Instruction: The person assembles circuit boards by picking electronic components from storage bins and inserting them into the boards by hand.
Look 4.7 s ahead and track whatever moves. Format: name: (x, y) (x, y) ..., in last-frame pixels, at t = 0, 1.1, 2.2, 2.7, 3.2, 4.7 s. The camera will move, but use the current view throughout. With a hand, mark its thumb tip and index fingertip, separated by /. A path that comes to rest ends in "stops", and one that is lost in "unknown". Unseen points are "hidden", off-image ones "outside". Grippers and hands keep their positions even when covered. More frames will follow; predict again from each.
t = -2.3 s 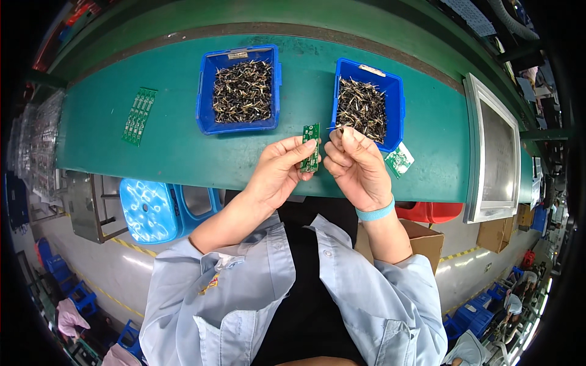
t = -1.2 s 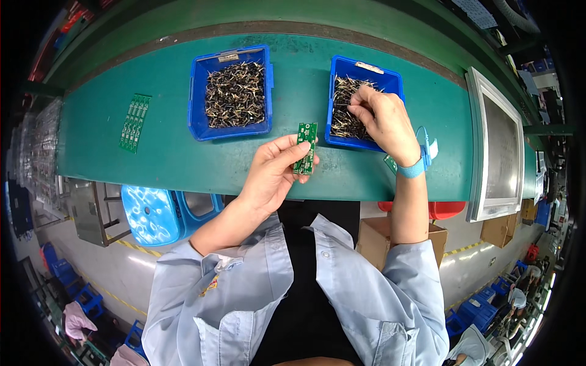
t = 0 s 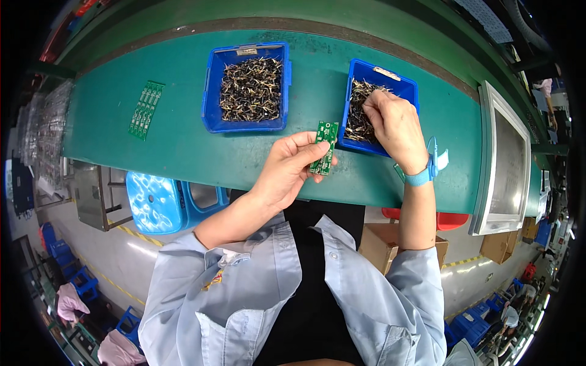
narrow green circuit board: (324, 148) (323, 146) (330, 140) (345, 136) (346, 136) (341, 153)
small black component with metal leads: hidden hidden (372, 107) (358, 137) (354, 139) (351, 155)
left hand: (326, 146)/(332, 141) (324, 143)/(331, 140) (332, 140)/(339, 133) (345, 138)/(352, 127) (343, 138)/(354, 127) (345, 157)/(349, 141)
right hand: (370, 115)/(374, 113) (366, 117)/(369, 115) (380, 117)/(374, 111) (368, 142)/(366, 134) (363, 147)/(362, 139) (354, 158)/(354, 153)

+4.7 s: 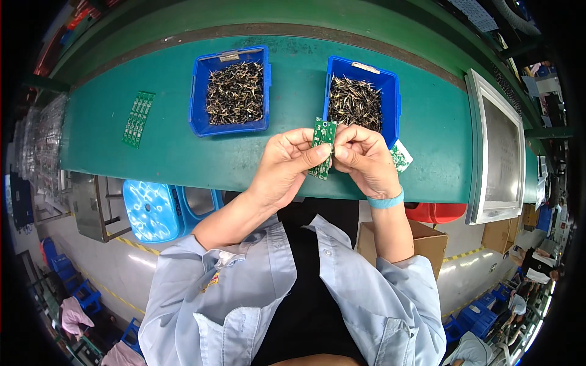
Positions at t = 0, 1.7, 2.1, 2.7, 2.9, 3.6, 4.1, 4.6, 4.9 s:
narrow green circuit board: (322, 148) (317, 140) (311, 147) (302, 155) (302, 152) (310, 154) (293, 91) (287, 91) (287, 91)
square green circuit board with white edge: (400, 156) (400, 156) (400, 156) (400, 156) (400, 156) (400, 157) (399, 161) (388, 187) (335, 171)
left hand: (327, 152)/(330, 136) (319, 140)/(328, 137) unknown
right hand: (337, 152)/(337, 147) (332, 146)/(330, 143) (330, 147)/(329, 145) (323, 84)/(325, 80) (360, 108)/(363, 105) (392, 171)/(407, 151) (391, 171)/(412, 153) (386, 200)/(396, 182) (360, 122)/(363, 117)

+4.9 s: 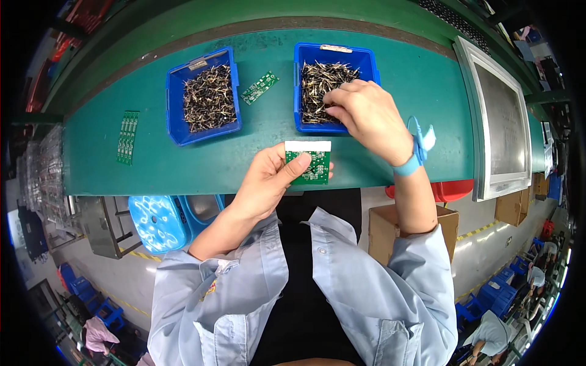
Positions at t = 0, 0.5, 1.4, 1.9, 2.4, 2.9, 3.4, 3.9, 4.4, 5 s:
square green circuit board with white edge: (308, 163) (288, 153) (287, 152) (287, 157) (286, 157) (288, 160) (284, 152) (280, 146) (279, 153) (272, 158)
blue bin of components: (335, 90) (335, 90) (336, 90) (319, 94) stops
small black component with metal leads: hidden hidden hidden hidden hidden hidden (319, 110) (315, 138) (314, 140) (308, 151)
left hand: (308, 162)/(319, 152) (294, 155)/(303, 147) (293, 158)/(302, 147) (293, 164)/(302, 155) (293, 162)/(301, 151) (295, 165)/(303, 152) (294, 153)/(301, 141) (293, 140)/(301, 126) (297, 146)/(300, 134) (298, 152)/(296, 142)
right hand: (337, 107)/(340, 101) (334, 98)/(338, 94) (368, 85)/(373, 70) (345, 87)/(340, 69) (334, 103)/(333, 101) (336, 100)/(334, 99) (335, 112)/(329, 106) (327, 138)/(327, 131) (328, 145)/(331, 139) (313, 155)/(313, 151)

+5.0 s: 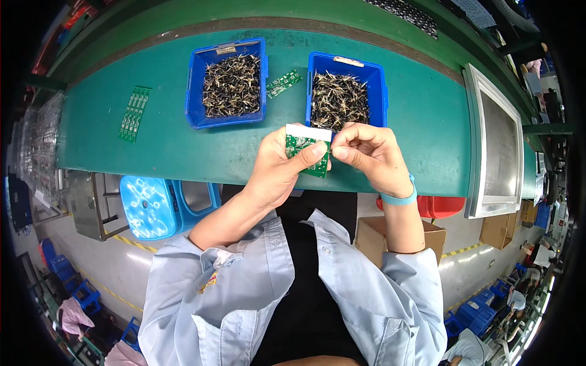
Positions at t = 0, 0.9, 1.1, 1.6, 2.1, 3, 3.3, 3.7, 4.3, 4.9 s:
square green circuit board with white edge: (308, 150) (313, 146) (311, 145) (309, 142) (303, 146) (298, 146) (298, 153) (297, 150) (297, 141) (306, 133)
small black component with metal leads: (331, 150) (336, 133) (347, 124) (332, 131) (323, 138) (335, 127) hidden hidden hidden hidden
small black component with metal leads: hidden hidden hidden hidden hidden hidden hidden hidden (338, 100) (330, 127)
left hand: (322, 150)/(320, 140) (315, 139)/(326, 133) (309, 135)/(323, 130) (306, 131)/(320, 126) (312, 138)/(317, 129) (295, 136)/(307, 131) (295, 145)/(305, 139) (295, 143)/(304, 137) (296, 131)/(304, 124) (306, 124)/(315, 118)
right hand: (335, 154)/(335, 151) (339, 139)/(336, 138) (354, 129)/(346, 131) (342, 137)/(335, 137) (325, 143)/(323, 141) (341, 139)/(335, 132) (316, 59)/(315, 53) (351, 108)/(351, 110) (351, 105)/(348, 99) (340, 125)/(339, 129)

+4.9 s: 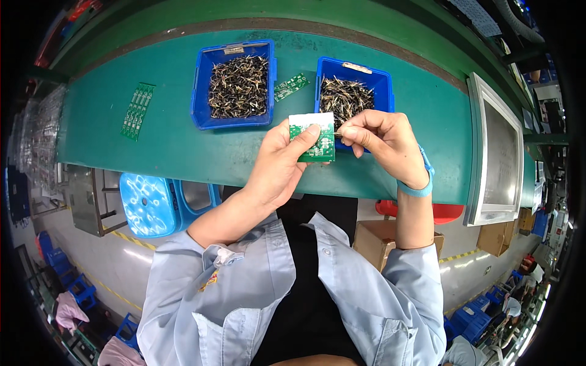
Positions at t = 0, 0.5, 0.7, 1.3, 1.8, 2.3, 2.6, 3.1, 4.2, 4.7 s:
square green circuit board with white edge: (312, 138) (310, 140) (308, 141) (310, 147) (307, 145) (309, 146) (308, 141) (300, 143) (301, 143) (299, 151)
small black component with metal leads: (337, 134) (330, 136) (330, 137) (331, 143) (325, 142) (328, 141) (347, 128) (328, 128) hidden hidden
left hand: (313, 129)/(322, 123) (323, 137)/(323, 126) (322, 139)/(320, 126) (322, 145)/(324, 133) (314, 140)/(320, 133) (315, 141)/(322, 134) (307, 132)/(321, 127) (295, 136)/(310, 128) (300, 138)/(308, 130) (302, 145)/(300, 139)
right hand: (347, 131)/(345, 136) (337, 138)/(338, 142) (337, 140)/(336, 142) (330, 147)/(330, 145) (327, 146)/(327, 139) (324, 149)/(325, 143) (355, 135)/(349, 133) (337, 130)/(328, 130) (350, 112)/(352, 111) (346, 110)/(348, 108)

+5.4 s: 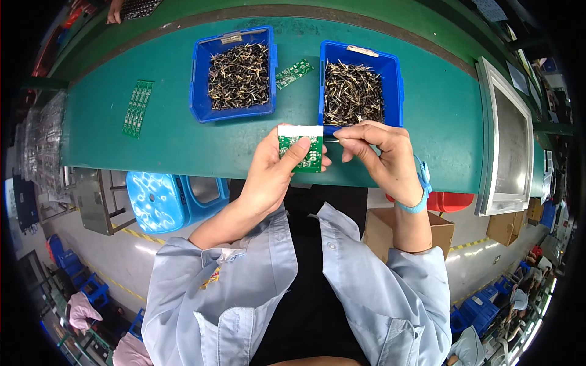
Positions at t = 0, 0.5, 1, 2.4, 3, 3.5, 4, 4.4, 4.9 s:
small black component with metal leads: (333, 140) (327, 151) (326, 153) (337, 128) hidden hidden hidden hidden hidden
small black component with metal leads: hidden hidden hidden hidden hidden hidden (345, 91) (344, 109) (333, 137)
left hand: (308, 142)/(312, 134) (310, 146)/(316, 137) (317, 157)/(312, 139) (301, 150)/(308, 143) (305, 143)/(309, 136) (304, 140)/(309, 131) (302, 137)/(306, 127) (300, 134)/(307, 125) (317, 136)/(324, 127)
right hand: (349, 144)/(343, 138) (332, 157)/(330, 152) (331, 157)/(331, 155) (346, 137)/(337, 137) (349, 102)/(350, 97) (350, 95)/(355, 95) (357, 93)/(355, 87) (354, 116)/(349, 113) (343, 143)/(338, 140)

